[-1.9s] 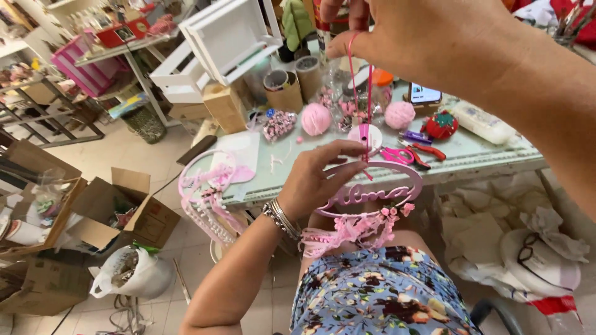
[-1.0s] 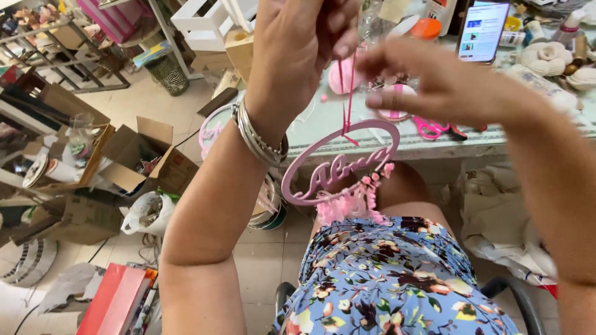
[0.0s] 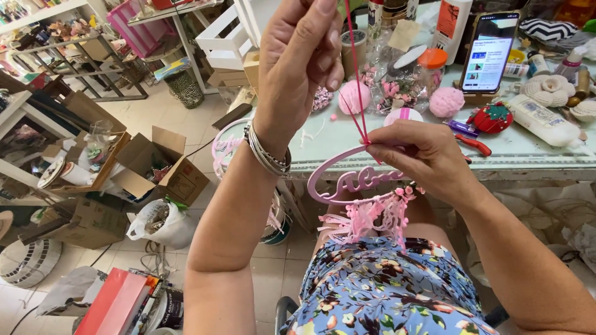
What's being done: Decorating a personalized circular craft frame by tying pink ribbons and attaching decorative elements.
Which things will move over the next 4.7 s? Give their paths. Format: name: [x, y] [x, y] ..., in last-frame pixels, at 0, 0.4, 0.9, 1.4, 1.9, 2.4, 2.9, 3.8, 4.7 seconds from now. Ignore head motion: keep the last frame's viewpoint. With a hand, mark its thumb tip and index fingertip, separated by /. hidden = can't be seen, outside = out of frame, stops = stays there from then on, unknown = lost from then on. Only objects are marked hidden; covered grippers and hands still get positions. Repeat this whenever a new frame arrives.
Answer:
pink "Alma" hoop frame with tassels: [363, 178] [365, 173] [364, 179] [375, 215] [375, 223] stops
thin hot pink ribbon loop: [357, 84] [360, 78] [363, 87] [376, 156] [362, 178] [362, 175] [366, 180] [357, 181] [344, 185]
left hand: [327, 8]/[333, 25] [318, 13]/[329, 24] [338, 41]/[341, 18] [364, 168]/[371, 163] [369, 190]/[371, 182] [365, 182]/[370, 176] [371, 184]/[371, 175] [371, 187]/[366, 180] [370, 189]/[364, 184]
right hand: [372, 152]/[366, 142] [383, 141]/[374, 130] [376, 150]/[370, 143] [387, 171]/[378, 165] [383, 188]/[378, 190] [385, 187]/[380, 190] [386, 184]/[383, 188] [377, 183]/[380, 184] [382, 187]/[381, 185]

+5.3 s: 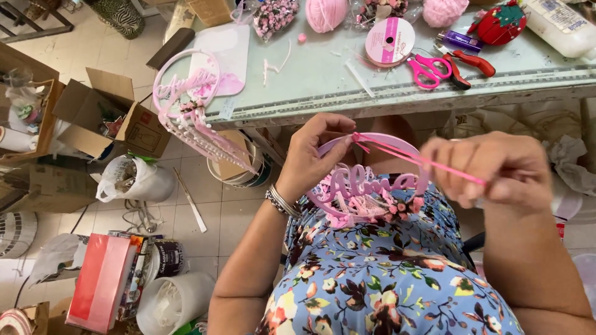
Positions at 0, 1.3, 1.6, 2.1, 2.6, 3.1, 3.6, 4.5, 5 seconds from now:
thin hot pink ribbon loop: [414, 160] hidden [336, 110] [344, 135] [360, 93] [391, 39] [378, 63] [349, 114] [350, 117]
left hand: [350, 140]/[352, 125] [334, 114]/[346, 104] [313, 99]/[354, 108] [342, 115]/[358, 110] [347, 119]/[361, 122] [347, 123]/[351, 144] [356, 129]/[368, 126] [349, 121]/[353, 121] [348, 120]/[353, 121]

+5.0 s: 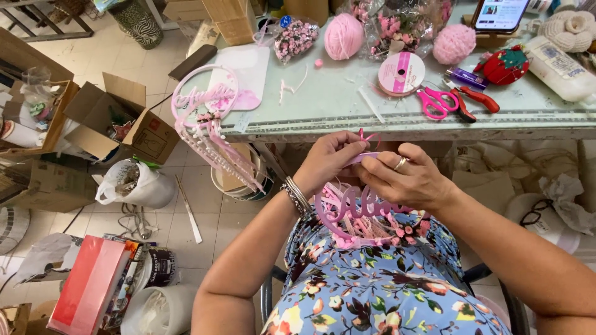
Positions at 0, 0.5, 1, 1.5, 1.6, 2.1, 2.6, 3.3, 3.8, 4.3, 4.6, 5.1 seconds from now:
pink "Alma" hoop frame with tassels: [371, 202] [369, 200] [374, 202] [378, 202] [378, 203] [380, 202] [381, 203] [380, 206] [379, 205] [384, 210] [385, 214] [382, 206]
thin hot pink ribbon loop: [365, 140] [364, 138] [365, 130] [368, 132] [370, 135] [375, 128] [369, 124] [369, 132] [361, 126] [366, 128] [372, 135] [395, 114]
left hand: [362, 142]/[366, 144] [360, 143]/[362, 144] [364, 137]/[366, 138] [365, 138]/[368, 139] [365, 138]/[369, 139] [372, 139]/[375, 134] [374, 142]/[380, 130] [373, 141]/[378, 137] [365, 135]/[377, 133] [377, 147]/[387, 154] [376, 150]/[385, 161] [374, 146]/[374, 145]
right hand: [363, 163]/[361, 165] [363, 166]/[362, 166] [378, 129]/[381, 131] [379, 114]/[383, 119] [381, 114]/[385, 117] [390, 101]/[393, 105] [371, 96]/[373, 97] [369, 101]/[371, 99] [395, 120]/[386, 126] [367, 120]/[370, 115] [372, 125]/[369, 122] [414, 85]/[409, 80]

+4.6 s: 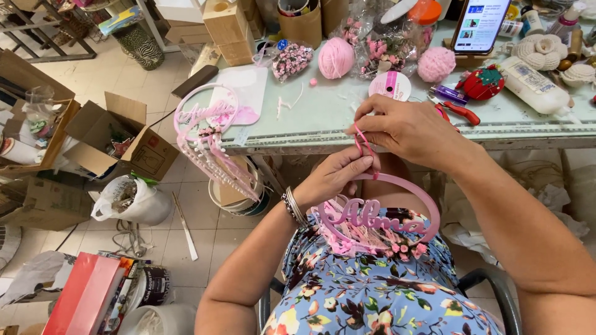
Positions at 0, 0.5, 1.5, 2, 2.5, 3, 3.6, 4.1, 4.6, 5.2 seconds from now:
pink "Alma" hoop frame with tassels: [377, 217] [375, 210] [372, 170] [379, 184] [375, 181] [382, 182] [378, 192] [379, 204] [377, 204] [368, 200]
thin hot pink ribbon loop: [363, 144] [383, 125] [402, 90] [329, 104] [349, 137] [375, 145] [388, 134] [381, 152] [382, 151] [377, 130]
left hand: [367, 158]/[376, 167] [365, 154]/[366, 153] [378, 174]/[384, 165] [374, 166]/[372, 165] [360, 139]/[375, 146] [371, 164]/[373, 160] [377, 146]/[376, 141] [376, 154]/[376, 154] [383, 164]/[388, 150] [381, 136]/[378, 138]
right hand: [363, 135]/[361, 133] [398, 98]/[394, 94] [421, 34]/[418, 59] [333, 104]/[336, 104] [386, 122]/[381, 119] [398, 156]/[395, 152] [393, 145]/[393, 153] [382, 157]/[378, 157] [385, 158]/[383, 162] [385, 156]/[384, 161]

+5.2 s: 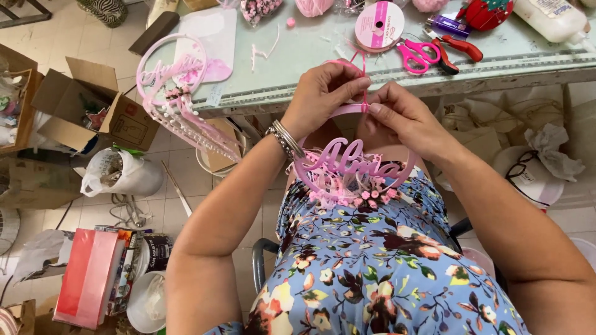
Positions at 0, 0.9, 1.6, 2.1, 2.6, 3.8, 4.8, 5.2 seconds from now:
pink "Alma" hoop frame with tassels: [355, 158] [354, 162] [355, 162] [351, 162] [352, 163] [350, 171] [353, 167] [353, 164]
thin hot pink ribbon loop: [361, 76] [353, 81] [349, 82] [349, 77] [344, 83] [338, 44] [350, 59] [358, 75]
left hand: [366, 84]/[364, 86] [363, 86]/[362, 88] [354, 84]/[353, 88] [360, 82]/[355, 85] [350, 81]/[348, 85] outside [337, 16]/[338, 17] [326, 66]/[332, 68]
right hand: [372, 108]/[371, 113] [365, 116]/[365, 114] [361, 109]/[359, 111] [353, 113]/[349, 114] [357, 110]/[349, 112] [348, 117]/[344, 125] [357, 113]/[349, 118] [356, 111]/[353, 105]

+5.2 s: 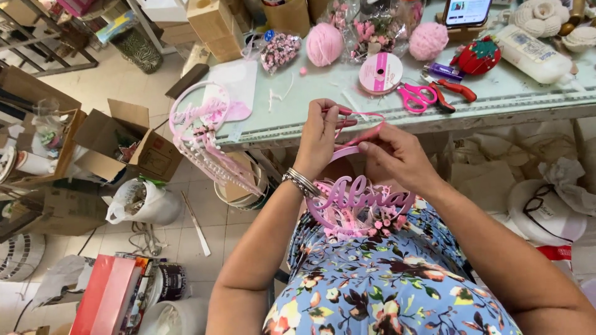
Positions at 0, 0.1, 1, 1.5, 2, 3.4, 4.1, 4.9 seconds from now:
thin hot pink ribbon loop: [360, 115] [363, 115] [372, 119] [370, 120] [371, 121] [351, 94] [350, 98] [354, 83]
left hand: [332, 108]/[338, 109] [334, 108]/[339, 110] [337, 111]/[343, 112] [337, 112]/[343, 113] [339, 113]/[346, 113] [336, 33]/[341, 30] [320, 64]/[325, 63] [351, 17]/[356, 19]
right hand: [359, 146]/[357, 141] [362, 144]/[361, 143] [368, 147]/[368, 144] [366, 146]/[373, 142] [364, 144]/[374, 144] [363, 147]/[360, 152] [364, 142]/[362, 147] [357, 151]/[357, 156]

